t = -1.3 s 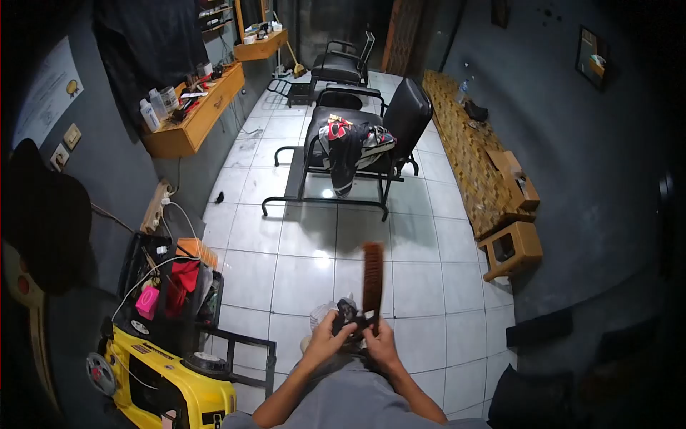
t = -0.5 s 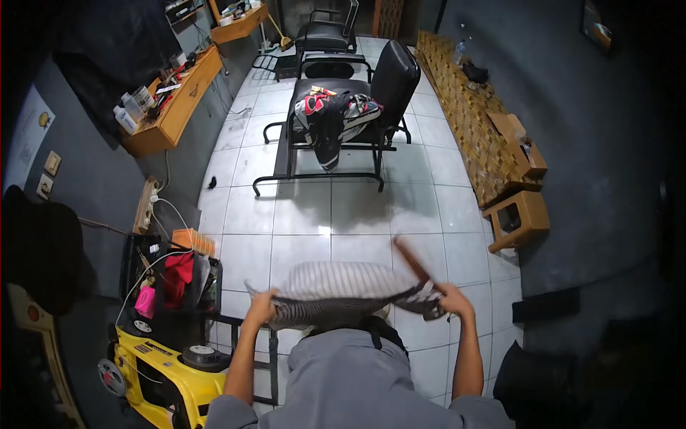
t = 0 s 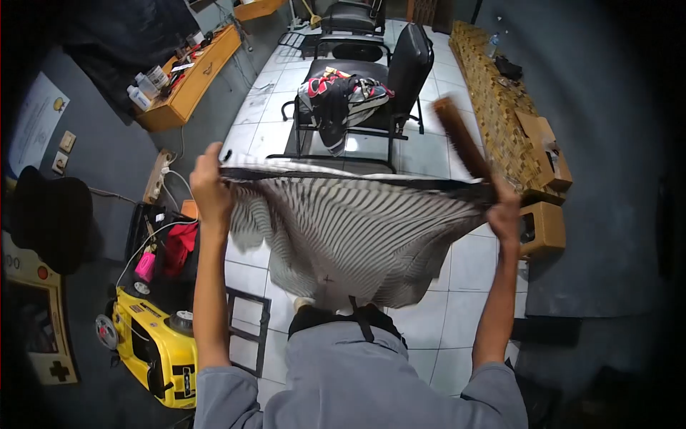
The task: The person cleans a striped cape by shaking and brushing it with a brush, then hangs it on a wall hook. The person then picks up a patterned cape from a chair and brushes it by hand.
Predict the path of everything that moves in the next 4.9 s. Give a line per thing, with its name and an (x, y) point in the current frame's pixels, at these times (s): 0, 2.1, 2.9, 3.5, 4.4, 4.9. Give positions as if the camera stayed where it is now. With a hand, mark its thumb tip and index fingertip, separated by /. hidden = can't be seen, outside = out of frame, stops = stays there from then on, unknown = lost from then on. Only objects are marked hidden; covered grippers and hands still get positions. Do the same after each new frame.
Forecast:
white striped cape: (348, 227) (355, 241) (337, 234) (349, 268) (343, 312) (340, 305)
wooden hand brush: (464, 145) (400, 288) (465, 257) (445, 269) (391, 314) (398, 279)
left hand: (223, 172)/(220, 146) (283, 302)/(290, 299) (262, 234)/(264, 213) (272, 279)/(273, 266) (287, 329)/(289, 330) (276, 286)/(274, 288)
right hand: (483, 200)/(487, 176) (410, 322)/(411, 317) (452, 270)/(457, 264) (419, 305)/(421, 300) (393, 336)/(394, 340) (404, 303)/(406, 303)

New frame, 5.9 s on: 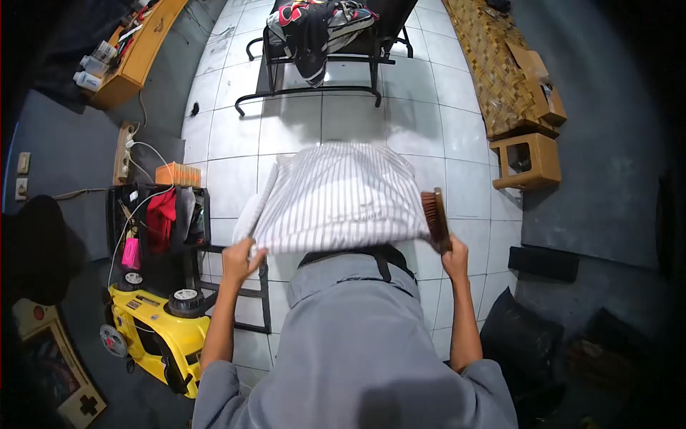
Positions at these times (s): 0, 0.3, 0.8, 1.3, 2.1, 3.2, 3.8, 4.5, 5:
white striped cape: (338, 202) (339, 211) (343, 224) (375, 210) (437, 131) (317, 181) (236, 203) (264, 187) (281, 131)
wooden hand brush: (436, 222) (415, 255) (417, 170) (333, 189) (376, 182) (400, 241) (396, 211) (374, 109) (384, 194)
left hand: (263, 250)/(253, 245) (285, 306)/(280, 305) (288, 216)/(283, 211) (356, 225)/(363, 223) (415, 74)/(426, 76) (211, 113)/(222, 94) (198, 126)/(206, 120) (253, 108)/(266, 129) outside
right hand: (445, 241)/(444, 238) (416, 287)/(420, 281) (401, 212)/(402, 222) (370, 238)/(373, 232) (385, 201)/(381, 207) (409, 245)/(411, 248) (312, 207)/(311, 212) (365, 168)/(342, 190) (383, 197)/(387, 201)

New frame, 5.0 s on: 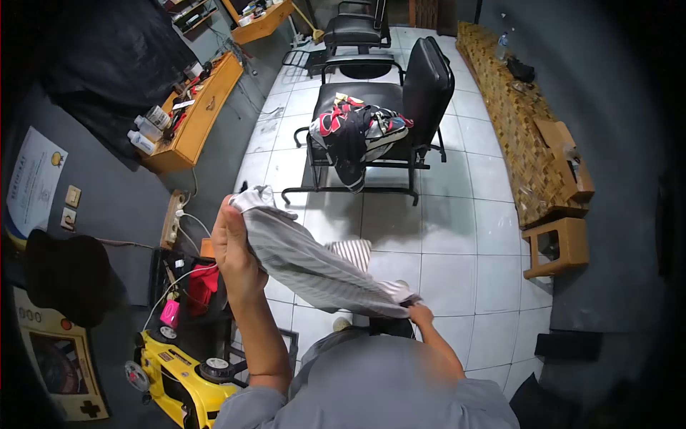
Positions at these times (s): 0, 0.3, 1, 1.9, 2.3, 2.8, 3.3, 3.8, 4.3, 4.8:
white striped cape: (316, 266) (368, 253) (312, 235) (350, 265) (363, 231) (325, 247) (336, 244) (332, 212) (323, 244) (267, 227)
wooden hand brush: (411, 305) (440, 247) (427, 280) (395, 231) (368, 193) (410, 164) (378, 200) (403, 216) (421, 229) (386, 287)
left hand: (218, 212)/(251, 198) (338, 196)/(334, 189) (242, 153)/(257, 159) (307, 227)/(307, 225) (347, 292)/(345, 268) (285, 255)/(297, 239) (326, 211)/(331, 208) (325, 182)/(329, 166) (344, 223)/(351, 191) (241, 175)/(245, 167)
right hand: (408, 309)/(413, 311) (446, 258)/(438, 271) (428, 287)/(431, 291) (411, 286)/(418, 292) (364, 238)/(364, 236) (387, 217)/(394, 221) (382, 239)/(371, 250) (384, 265)/(384, 270) (430, 252)/(421, 268) (391, 288)/(401, 295)

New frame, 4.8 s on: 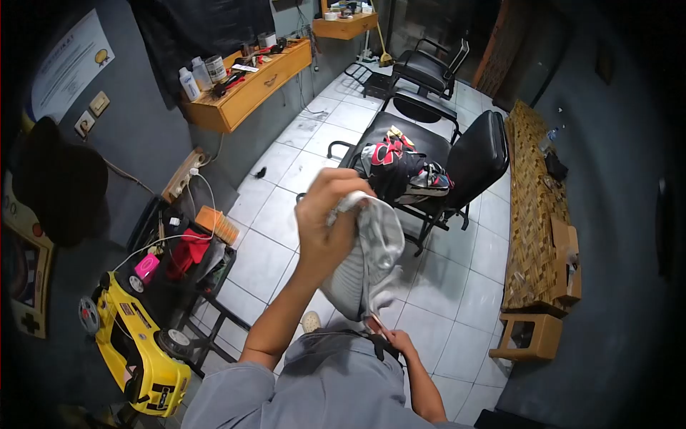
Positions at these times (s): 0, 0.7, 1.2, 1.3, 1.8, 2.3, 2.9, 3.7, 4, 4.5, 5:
white striped cape: (367, 263) (371, 284) (362, 267) (370, 271) (351, 257) (368, 289) (343, 262) (297, 278) (320, 299) (304, 284) (353, 279)
wooden hand brush: (377, 326) (397, 308) (413, 293) (438, 271) (374, 318) (416, 261) (396, 336) (391, 343) (392, 249) (378, 331) (397, 240)
left hand: (356, 197)/(369, 193) (400, 259)/(383, 238) (344, 191)/(359, 217) (356, 207)/(372, 230) (324, 166)/(313, 207) (401, 228)/(365, 247) (354, 185)/(344, 210) (302, 176)/(290, 212) (392, 260)/(362, 265) (292, 213)/(275, 235) (390, 216)/(372, 225)
right hand: (383, 329)/(388, 338) (372, 307)/(374, 319) (417, 314)/(410, 327) (436, 299)/(422, 312) (379, 332)/(388, 339) (418, 290)/(397, 313) (401, 340)/(403, 353) (395, 345)/(404, 353) (403, 286)/(394, 306) (378, 328)/(385, 331) (399, 280)/(386, 296)

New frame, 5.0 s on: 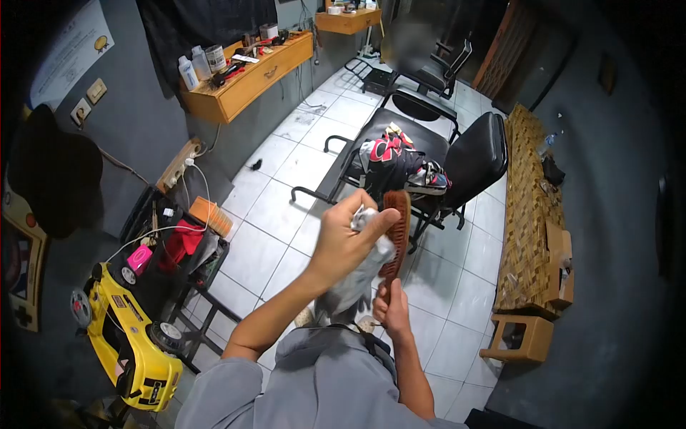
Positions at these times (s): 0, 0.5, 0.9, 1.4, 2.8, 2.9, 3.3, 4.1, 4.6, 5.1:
white striped cape: (354, 279) (351, 231) (374, 264) (343, 259) (361, 237) (350, 233) (370, 249) (344, 267) (363, 257) (380, 255)
wooden hand brush: (396, 238) (373, 327) (406, 248) (382, 319) (359, 289) (364, 309) (400, 268) (390, 293) (358, 295) (427, 254)
left hand: (394, 216)/(374, 224) (353, 184)/(322, 133) (405, 206)/(384, 200) (342, 185)/(315, 156) (368, 169)/(368, 153) (345, 155)/(338, 142) (383, 197)/(385, 178) (372, 162)/(350, 153) (385, 186)/(368, 146) (404, 205)/(414, 183)
right hand: (397, 279)/(383, 295) (382, 330)/(389, 337) (401, 286)/(383, 307) (389, 325)/(393, 336) (364, 305)/(364, 303) (373, 328)/(375, 324) (406, 296)/(397, 310) (396, 312)/(394, 327) (363, 309)/(362, 307) (427, 288)/(413, 303)

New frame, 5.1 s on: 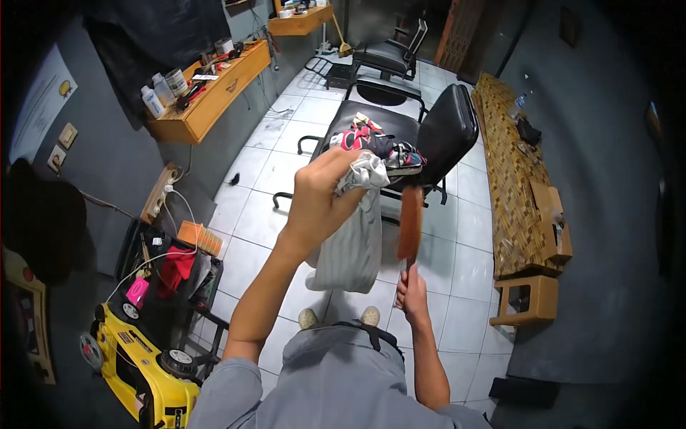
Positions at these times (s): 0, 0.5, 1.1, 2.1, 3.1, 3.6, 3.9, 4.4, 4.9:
white striped cape: (352, 236) (353, 227) (368, 265) (378, 233) (351, 220) (376, 241) (366, 227) (378, 252) (362, 232)
wooden hand brush: (409, 231) (381, 313) (384, 237) (368, 279) (371, 315) (406, 215) (361, 299) (435, 219) (376, 305)
left hand: (366, 183)/(370, 160) (350, 148)/(351, 127) (411, 168)/(388, 156) (387, 174)/(395, 150) (344, 120)/(342, 130) (380, 202)/(374, 163) (363, 181)/(367, 161) (386, 206)/(382, 190) (365, 162)/(355, 158)
right hand: (416, 265)/(405, 282) (383, 318)/(385, 321) (377, 273)/(366, 283) (371, 290)/(370, 295) (381, 328)/(381, 328) (411, 255)/(393, 278) (372, 308)/(371, 311) (425, 263)/(406, 277) (382, 316)/(383, 318)

